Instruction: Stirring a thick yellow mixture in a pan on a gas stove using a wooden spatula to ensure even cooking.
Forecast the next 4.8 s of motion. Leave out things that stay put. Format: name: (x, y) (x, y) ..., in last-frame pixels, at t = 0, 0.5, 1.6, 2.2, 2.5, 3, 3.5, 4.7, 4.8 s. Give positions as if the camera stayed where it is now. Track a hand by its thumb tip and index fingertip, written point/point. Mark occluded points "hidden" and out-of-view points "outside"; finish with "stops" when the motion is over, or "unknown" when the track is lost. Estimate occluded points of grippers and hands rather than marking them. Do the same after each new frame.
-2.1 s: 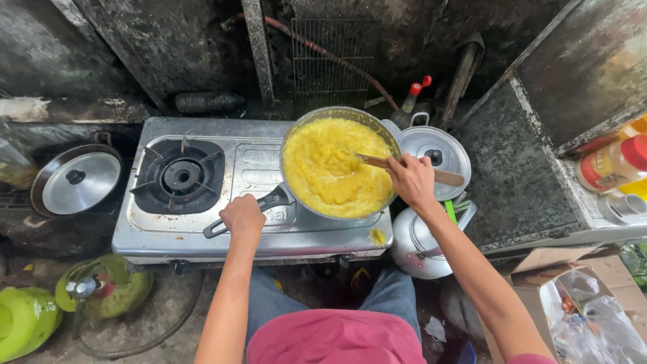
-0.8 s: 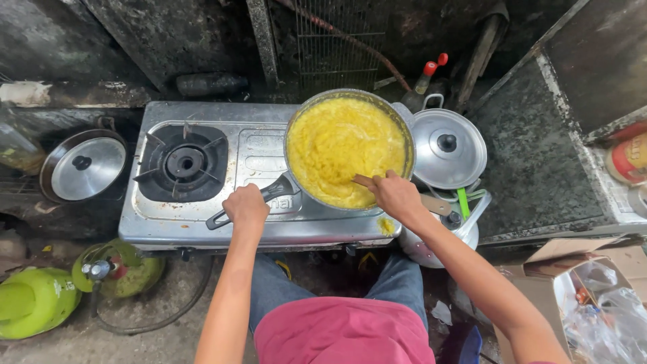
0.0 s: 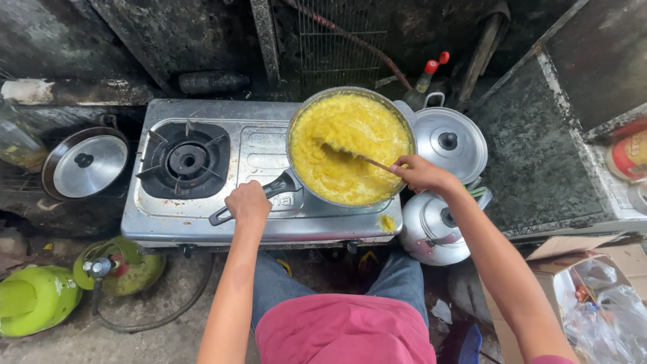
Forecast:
wooden spatula: (382, 167) (416, 155) (388, 190) (384, 161) (410, 162) (440, 193) (388, 192) (466, 167) (461, 157)
right hand: (395, 166)/(394, 171) (433, 157)/(428, 168) (365, 183)/(372, 182) (393, 171)/(394, 167) (421, 170)/(419, 170) (426, 200)/(435, 198) (374, 192)/(378, 190) (465, 167)/(470, 175) (457, 155)/(460, 160)

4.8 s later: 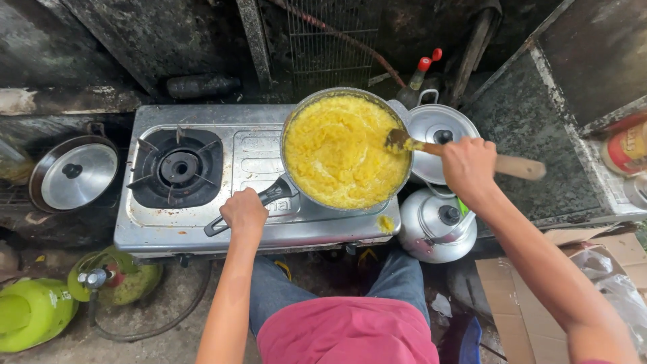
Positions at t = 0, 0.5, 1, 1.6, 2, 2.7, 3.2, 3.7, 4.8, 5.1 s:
wooden spatula: (457, 155) (397, 130) (430, 148) (440, 142) (425, 158) (467, 146) (438, 158) (433, 179) (394, 187) (393, 173)
right hand: (453, 153)/(456, 159) (382, 136)/(380, 129) (428, 151)/(429, 149) (429, 144)/(427, 148) (417, 159)/(412, 153) (450, 148)/(454, 152) (420, 157)/(417, 155) (439, 184)/(428, 177) (387, 188)/(384, 185) (396, 167)/(397, 183)

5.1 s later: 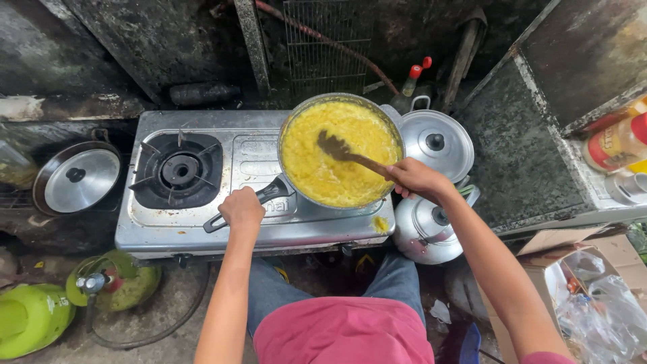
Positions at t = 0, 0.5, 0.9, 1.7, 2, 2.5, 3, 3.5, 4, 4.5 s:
wooden spatula: (386, 172) (457, 177) (404, 191) (402, 167) (417, 164) (417, 195) (373, 183) (381, 163) (448, 188) (423, 191)
right hand: (388, 167)/(389, 182) (437, 179)/(449, 182) (383, 188)/(388, 189) (404, 162)/(401, 174) (434, 166)/(434, 187) (395, 198)/(393, 191) (356, 181)/(350, 175) (389, 162)/(382, 163) (441, 188)/(436, 184) (400, 197)/(405, 198)

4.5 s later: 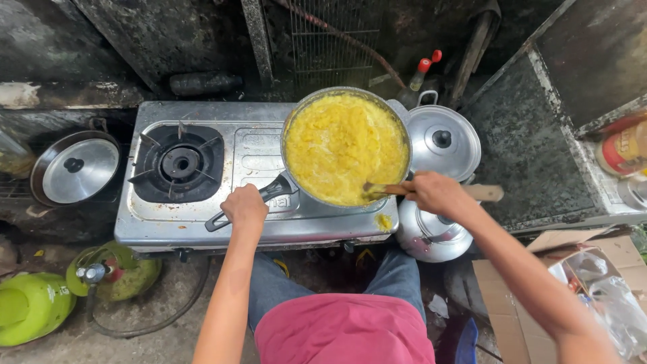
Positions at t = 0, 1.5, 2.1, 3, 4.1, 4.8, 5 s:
wooden spatula: (430, 190) (458, 193) (359, 189) (440, 176) (398, 134) (440, 124) (417, 129)
right hand: (406, 196)/(410, 196) (437, 195)/(436, 190) (351, 187)/(348, 182) (433, 178)/(431, 174) (394, 138)/(396, 132) (418, 123)/(420, 125) (390, 130)/(392, 128)

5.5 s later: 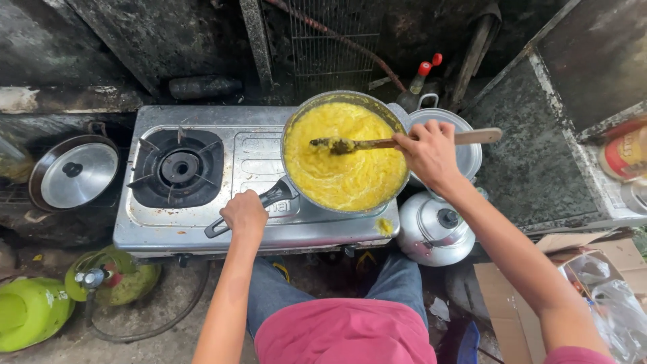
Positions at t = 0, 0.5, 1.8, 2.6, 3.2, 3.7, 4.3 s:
wooden spatula: (404, 143) (447, 107) (456, 148) (446, 170) (391, 167) (439, 175) (373, 221)
right hand: (394, 143)/(399, 140) (434, 111)/(434, 109) (452, 149)/(447, 147) (418, 174)/(420, 170) (381, 167)/(386, 161) (426, 184)/(428, 166) (349, 215)/(353, 210)

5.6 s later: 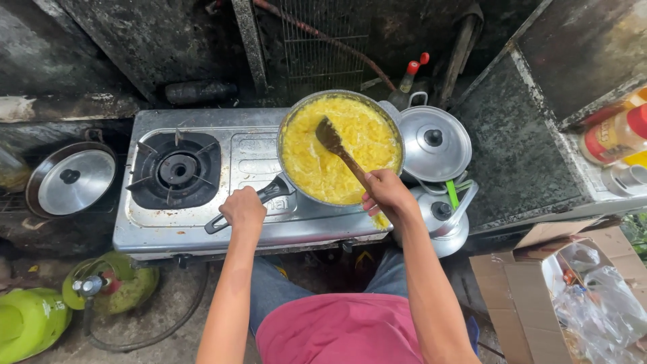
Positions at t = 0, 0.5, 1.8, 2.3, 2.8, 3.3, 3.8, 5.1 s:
wooden spatula: (364, 179) (416, 182) (407, 162) (415, 165) (414, 108) (369, 58) (298, 123) (369, 209)
right hand: (366, 175)/(361, 183) (421, 191)/(415, 184) (404, 166)/(405, 157) (420, 168)/(419, 159) (410, 107)/(409, 107) (361, 71)/(368, 75) (301, 131)/(305, 126) (350, 204)/(355, 194)

